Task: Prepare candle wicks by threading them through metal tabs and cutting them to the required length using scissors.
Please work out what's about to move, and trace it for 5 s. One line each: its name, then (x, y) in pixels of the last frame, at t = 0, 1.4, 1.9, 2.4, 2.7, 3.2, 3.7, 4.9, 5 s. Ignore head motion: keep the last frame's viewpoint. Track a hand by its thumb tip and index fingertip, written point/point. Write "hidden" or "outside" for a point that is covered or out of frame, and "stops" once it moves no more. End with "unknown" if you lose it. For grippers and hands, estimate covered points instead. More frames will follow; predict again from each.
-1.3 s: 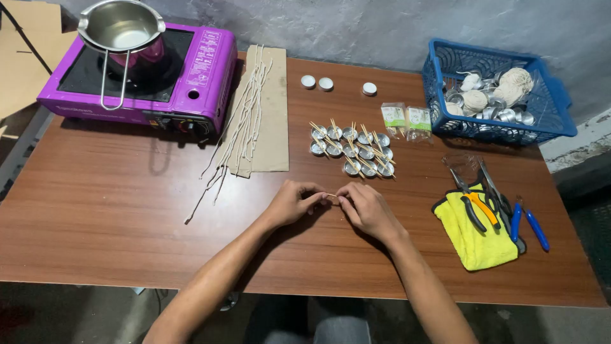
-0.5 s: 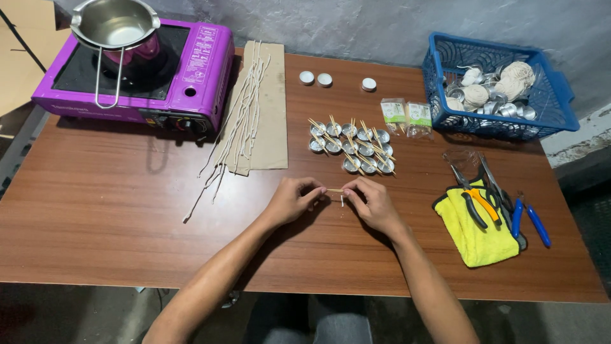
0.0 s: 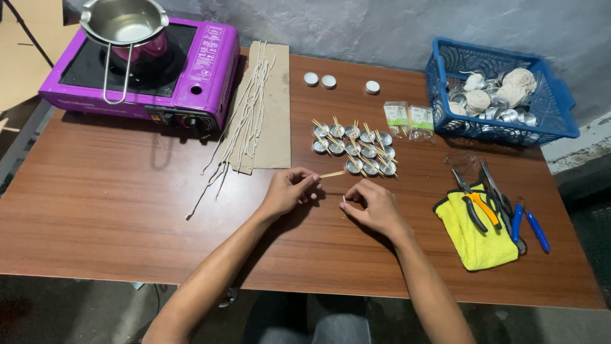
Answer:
pair of wooden toothpicks: (330, 175) (341, 190) (338, 191) (337, 192) (338, 193) (340, 192) (339, 194) (337, 198) (337, 199)
left hand: (319, 176)/(322, 179) (328, 189)/(331, 190) (325, 190)/(328, 191) (326, 191)/(329, 193) (327, 193)/(330, 194) (336, 197)/(341, 183) (329, 204)/(336, 198) (332, 205)/(330, 207) (330, 208)/(330, 209)
right hand: (342, 205)/(348, 198) (345, 194)/(345, 185) (346, 193)/(340, 186) (345, 195)/(340, 190) (347, 196)/(342, 191) (344, 194)/(340, 189) (344, 196)/(341, 192) stops

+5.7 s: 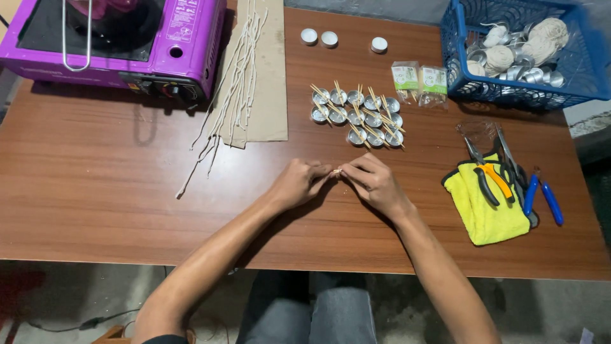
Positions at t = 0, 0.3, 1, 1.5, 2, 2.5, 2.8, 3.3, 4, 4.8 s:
pair of wooden toothpicks: (336, 172) (337, 172) (336, 172) (334, 166) (334, 162) (331, 160) (335, 166) (340, 172) (344, 179) (346, 183)
short white wick piece: (336, 172) (337, 172) (336, 172) (331, 167) (331, 163) (328, 161) (332, 167) (337, 173) hidden hidden
coil of thin wire: (476, 133) (476, 133) (476, 133) (476, 133) (477, 134) (477, 136) (418, 205) (355, 217) (347, 217) (344, 219)
left hand: (333, 178)/(335, 180) (332, 178)/(336, 178) (331, 181)/(337, 179) (325, 173)/(331, 173) (325, 169)/(333, 166) (323, 166)/(328, 168) (325, 172)/(333, 171) (334, 183)/(342, 182) (334, 186)/(335, 187) (334, 189)/(339, 188)
right hand: (342, 173)/(339, 171) (342, 172)/(339, 170) (342, 173)/(339, 171) (398, 144)/(391, 145) (461, 132)/(470, 122) (510, 125)/(507, 122) (433, 178)/(426, 170) (351, 181)/(359, 175) (350, 182)/(348, 175) (344, 189)/(345, 178)

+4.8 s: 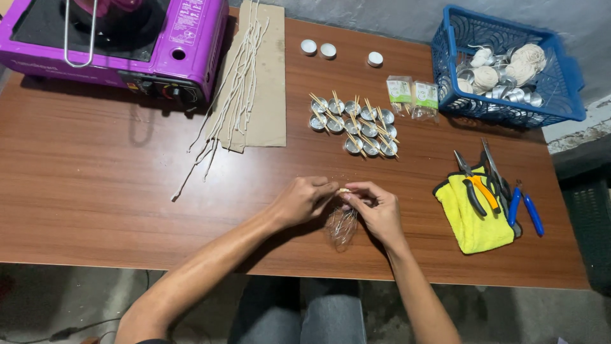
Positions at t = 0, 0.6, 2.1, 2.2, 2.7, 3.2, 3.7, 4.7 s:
pair of wooden toothpicks: (344, 191) (349, 194) (349, 206) (349, 206) (350, 199) (350, 205) (346, 205) (355, 192)
left hand: (332, 197)/(336, 197) (337, 198)/(344, 198) (339, 206)/(350, 206) (338, 206)/(349, 206) (336, 201)/(348, 200) (336, 204)/(346, 204) (338, 205)/(349, 206) (341, 200)/(344, 191)
right hand: (341, 197)/(343, 186) (346, 198)/(346, 189) (351, 203)/(349, 199) (352, 203)/(348, 198) (350, 204)/(348, 196) (351, 206)/(349, 202) (348, 212)/(346, 205) (357, 195)/(355, 188)

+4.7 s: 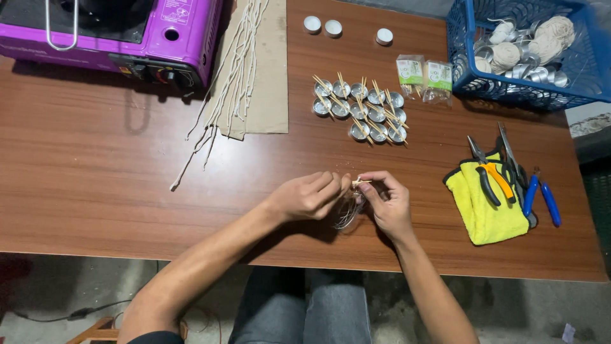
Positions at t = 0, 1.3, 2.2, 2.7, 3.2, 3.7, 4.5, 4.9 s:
pair of wooden toothpicks: (359, 182) (356, 184) (354, 182) (354, 180) (353, 188) (354, 197) (350, 195) (350, 191)
short white wick piece: (357, 182) (353, 184) (352, 182) (351, 180) (350, 188) (351, 197) (348, 195) (347, 191)
coil of thin wire: (347, 210) (348, 212) (350, 214) (350, 214) (353, 216) (356, 219) (365, 217) (378, 199)
left hand: (344, 190)/(348, 180) (346, 187)/(352, 180) (343, 182)/(350, 177) (342, 182)/(347, 177) (342, 187)/(346, 186) (341, 197)/(347, 197) (337, 195)/(347, 191) (335, 189)/(345, 186)
right hand: (362, 184)/(360, 177) (359, 185)/(362, 177) (357, 182)/(355, 180) (355, 185)/(354, 173) (355, 188)/(352, 184) (357, 192)/(351, 190) (355, 196)/(354, 194) (364, 211)/(361, 206)

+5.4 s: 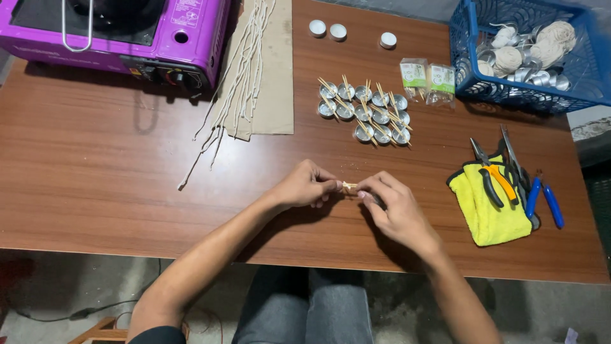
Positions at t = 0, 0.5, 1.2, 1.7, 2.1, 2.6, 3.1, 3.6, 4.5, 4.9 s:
pair of wooden toothpicks: (350, 185) (359, 193) (358, 185) (364, 216) (357, 183) (352, 174) (348, 165) (360, 182) (369, 191) (379, 168)
short white wick piece: (347, 185) (356, 193) (355, 185) (361, 216) (354, 184) (349, 174) (345, 166) (357, 183) (365, 192) (377, 169)
coil of thin wire: (375, 201) (382, 203) (376, 219) (390, 213) (391, 216) (399, 219) (462, 202) (461, 204) (460, 211) (460, 211)
left hand: (338, 186)/(343, 194) (347, 194)/(351, 196) (347, 186)/(351, 185) (351, 216)/(359, 213) (345, 187)/(350, 184) (341, 178)/(345, 179) (336, 169)/(340, 169) (349, 186)/(355, 181) (356, 194)/(362, 189) (368, 172)/(374, 167)
right hand: (363, 199)/(355, 190) (367, 194)/(358, 189) (361, 210)/(355, 202) (379, 201)/(372, 199) (387, 211)/(384, 188) (377, 224)/(390, 220) (436, 187)/(451, 205) (418, 191)/(424, 183) (382, 183)/(383, 183) (428, 181)/(435, 168)

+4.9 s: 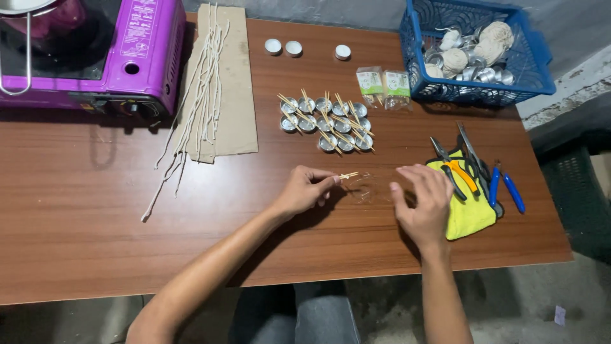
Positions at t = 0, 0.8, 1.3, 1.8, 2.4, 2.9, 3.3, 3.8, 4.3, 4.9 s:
coil of thin wire: (415, 212) (415, 212) (415, 212) (415, 212) (415, 212) (415, 212) (415, 212) (415, 212) (419, 197) (464, 130)
blue-handled wire cutters: (503, 187) (506, 183) (460, 195) (370, 202) (364, 203) (420, 169) (492, 135) (476, 155) (483, 165) (483, 165)
right hand: (392, 184)/(398, 171) (500, 196)/(506, 196) (445, 199)/(458, 198) (361, 207)/(375, 213) (355, 209)/(369, 212) (412, 169)/(423, 179) (481, 131)/(486, 150) (480, 153)/(483, 167) (408, 181)/(414, 147) (455, 131)/(472, 126)

